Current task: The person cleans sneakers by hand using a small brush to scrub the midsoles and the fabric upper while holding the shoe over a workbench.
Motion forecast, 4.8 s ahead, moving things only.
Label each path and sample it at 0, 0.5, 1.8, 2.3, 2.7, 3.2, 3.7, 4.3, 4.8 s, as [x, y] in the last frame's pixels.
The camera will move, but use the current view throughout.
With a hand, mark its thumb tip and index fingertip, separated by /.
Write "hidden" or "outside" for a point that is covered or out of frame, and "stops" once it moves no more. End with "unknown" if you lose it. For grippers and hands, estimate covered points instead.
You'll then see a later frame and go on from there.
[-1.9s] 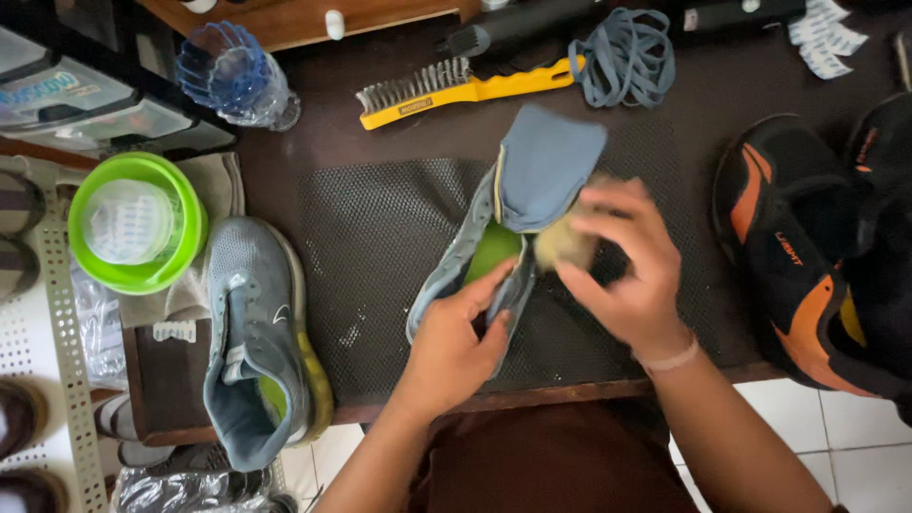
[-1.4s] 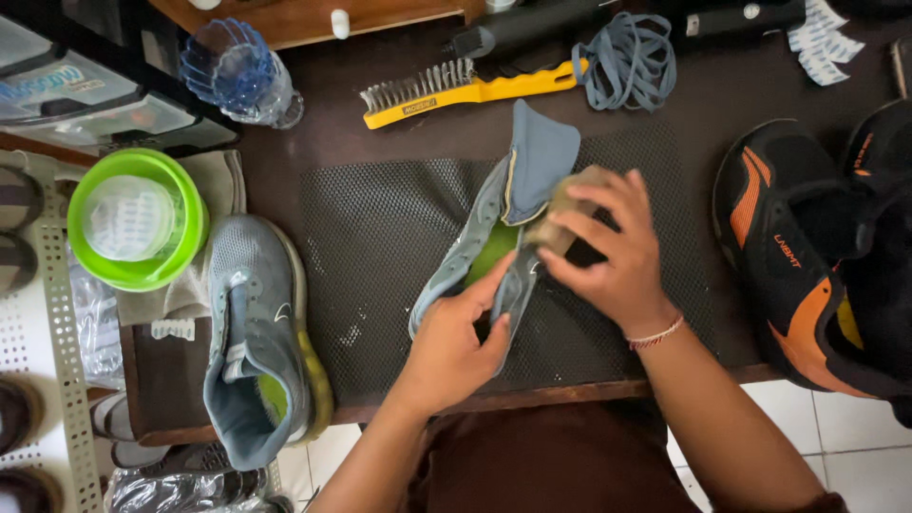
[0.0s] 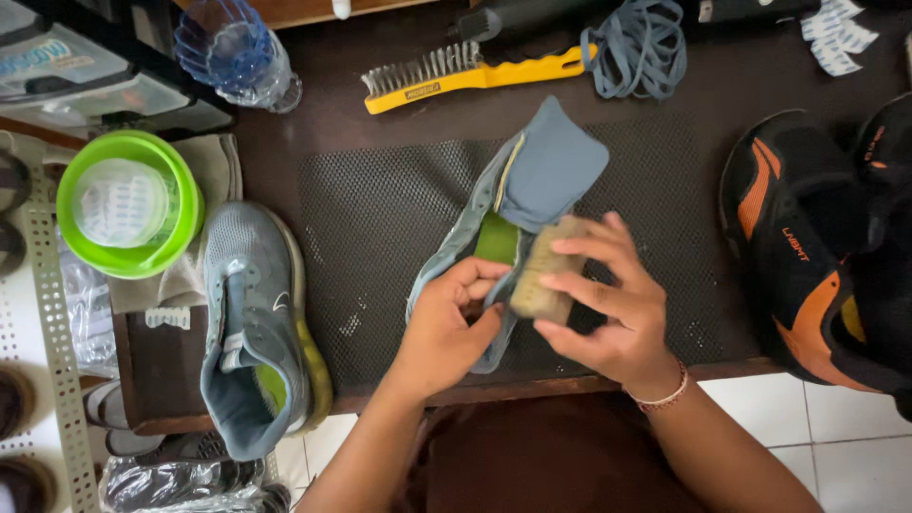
small wooden scrub brush: [551, 268] [561, 262] [552, 279] [619, 219] [609, 145] [546, 252] [603, 216] [572, 290] [556, 294]
left hand: [500, 311]/[519, 277] [500, 315]/[519, 277] [503, 312]/[518, 283] [501, 312]/[523, 264] [504, 311]/[525, 250] [528, 300]/[513, 238] [465, 252]/[483, 253] [458, 255]/[472, 249] [492, 284]/[490, 254]
right hand: [530, 314]/[543, 278] [530, 303]/[545, 276] [523, 319]/[535, 301] [610, 228]/[629, 201] [609, 161]/[624, 123] [604, 291]/[549, 235] [594, 253]/[601, 208] [561, 314]/[546, 272] [542, 319]/[534, 268]

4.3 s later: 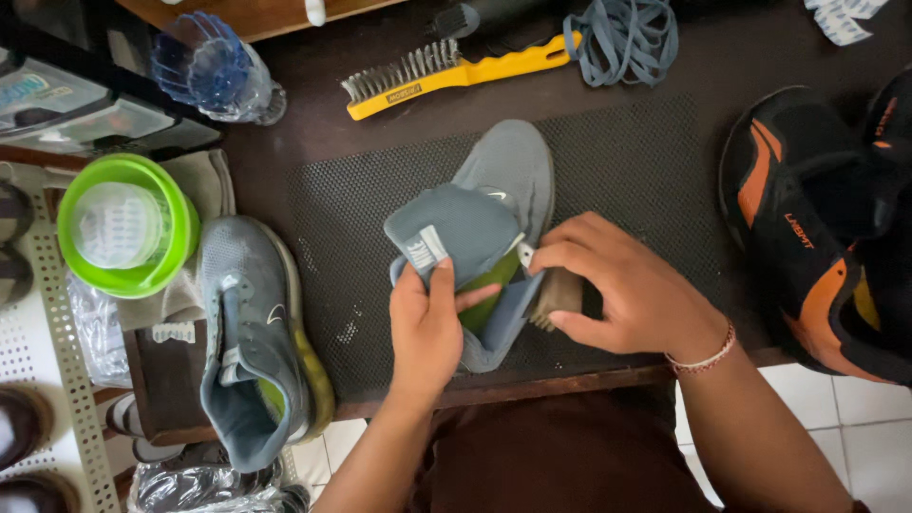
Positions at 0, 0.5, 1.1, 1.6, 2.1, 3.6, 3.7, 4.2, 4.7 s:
small wooden scrub brush: [559, 292] [540, 298] [569, 172] [578, 172] [562, 198] [534, 246] [531, 247] [536, 239] [546, 213]
left hand: [445, 261]/[460, 252] [480, 288]/[478, 257] [484, 288]/[494, 257] [497, 271]/[488, 232] stops
right hand: [549, 317]/[532, 275] [527, 325]/[517, 272] [546, 224]/[581, 163] [548, 219]/[580, 171] [533, 245]/[560, 198] [517, 292]/[539, 237] [515, 293]/[537, 242] [519, 290]/[542, 233] [527, 258]/[548, 207]

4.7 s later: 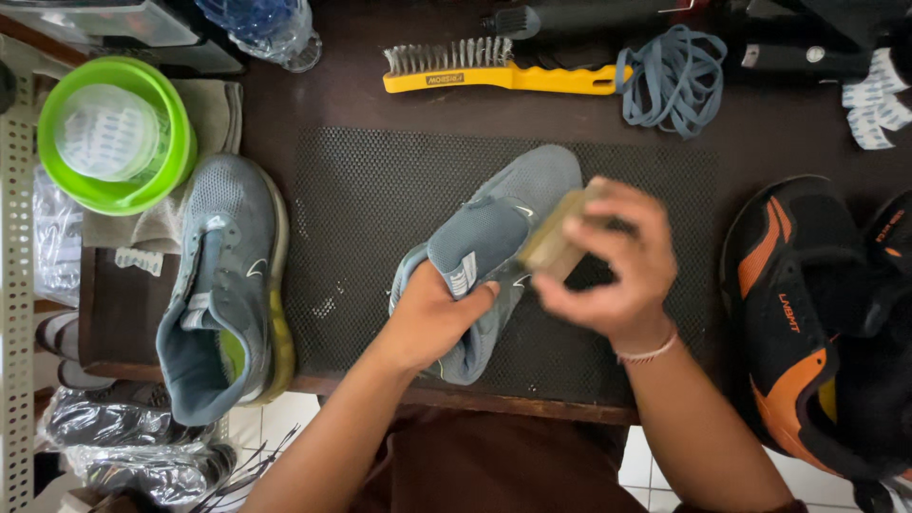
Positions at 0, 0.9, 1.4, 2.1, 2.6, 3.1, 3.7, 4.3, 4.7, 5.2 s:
small wooden scrub brush: [563, 235] [561, 234] [574, 221] [541, 251] [541, 255] [532, 264] [521, 291] [554, 243] [517, 284] [514, 289]
left hand: [496, 282]/[502, 238] [496, 281]/[503, 236] [493, 284]/[500, 232] [484, 296]/[501, 230] stops
right hand: [532, 274]/[568, 229] [530, 272]/[572, 233] [540, 255]/[583, 216] [514, 286]/[553, 242] [510, 291]/[552, 247] [511, 299]/[552, 255] [495, 327]/[534, 282] [520, 279]/[563, 238] [491, 320]/[531, 273] [489, 324]/[528, 274]

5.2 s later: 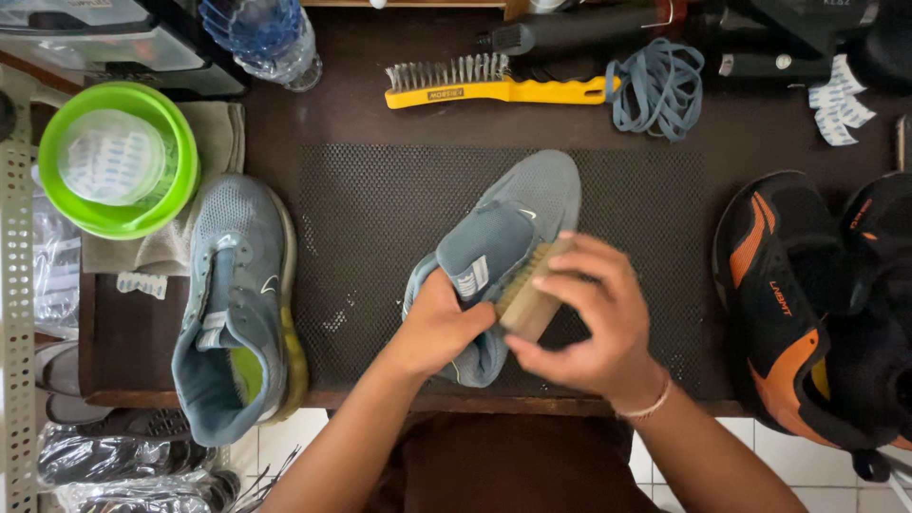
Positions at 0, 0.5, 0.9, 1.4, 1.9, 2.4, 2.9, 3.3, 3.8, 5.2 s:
small wooden scrub brush: [533, 291] [536, 285] [562, 245] [548, 258] [558, 252] [577, 238] [578, 237] [574, 240] [569, 231] [527, 301]
left hand: [494, 305]/[508, 242] [493, 305]/[507, 241] [492, 307]/[509, 251] [491, 311]/[511, 255] [489, 315]/[510, 258] [492, 316]/[510, 264] stops
right hand: [509, 325]/[546, 275] [512, 319]/[547, 266] [529, 282]/[568, 238] [523, 295]/[560, 248] [529, 290]/[567, 245] [546, 265]/[589, 225] [542, 262]/[579, 226] [539, 265]/[567, 226] [536, 257]/[565, 227] [504, 331]/[526, 288]

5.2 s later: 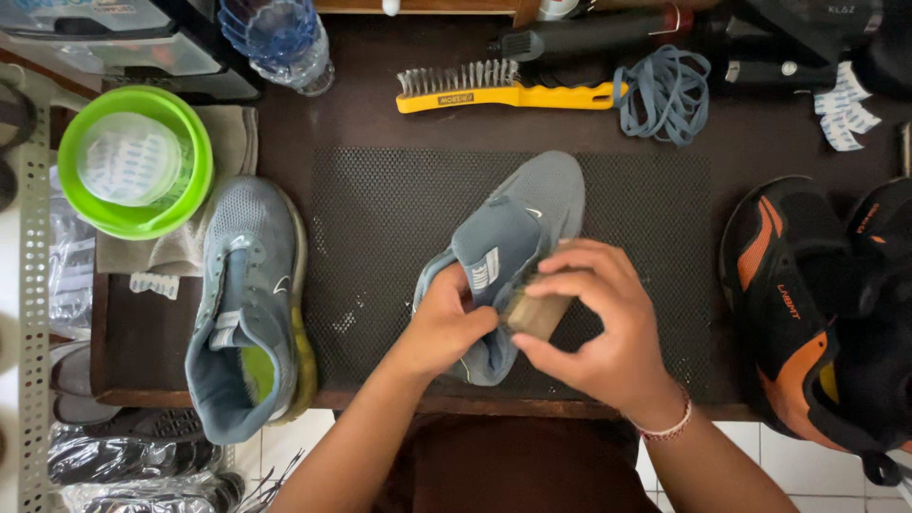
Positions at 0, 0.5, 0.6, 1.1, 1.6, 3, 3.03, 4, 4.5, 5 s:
small wooden scrub brush: [539, 299] [538, 295] [539, 297] [534, 294] [533, 295] [583, 235] [586, 233] [580, 236] [563, 237] [551, 260]
right hand: [516, 329]/[538, 286] [523, 309]/[545, 274] [515, 325]/[539, 284] [514, 334]/[541, 283] [512, 341]/[539, 293] [556, 255]/[583, 224] [559, 251]/[587, 223] [546, 269]/[576, 231] [530, 277]/[565, 238] [523, 303]/[551, 256]

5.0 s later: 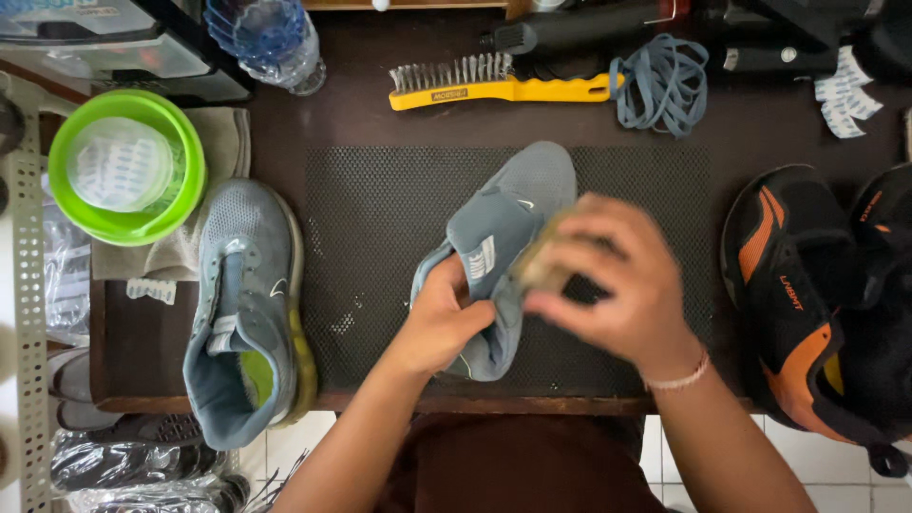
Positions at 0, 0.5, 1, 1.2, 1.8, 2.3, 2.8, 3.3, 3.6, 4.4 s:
small wooden scrub brush: [550, 256] [527, 293] [596, 177] [593, 185] [584, 226] [541, 193] [546, 200] [566, 217] [559, 213] [573, 226]
left hand: [498, 304]/[512, 256] [494, 304]/[512, 258] [464, 227]/[500, 222] [453, 214]/[497, 208] [480, 290]/[491, 232] [489, 316]/[497, 232] [495, 311]/[500, 230] [489, 308]/[492, 226] stops
right hand: [522, 301]/[549, 253] [509, 358]/[523, 299] [577, 193]/[600, 158] [565, 195]/[594, 156] [575, 247]/[596, 202] [548, 214]/[558, 186] [555, 225]/[556, 199] [574, 241]/[577, 211] [565, 237]/[570, 209] [579, 249]/[583, 221]

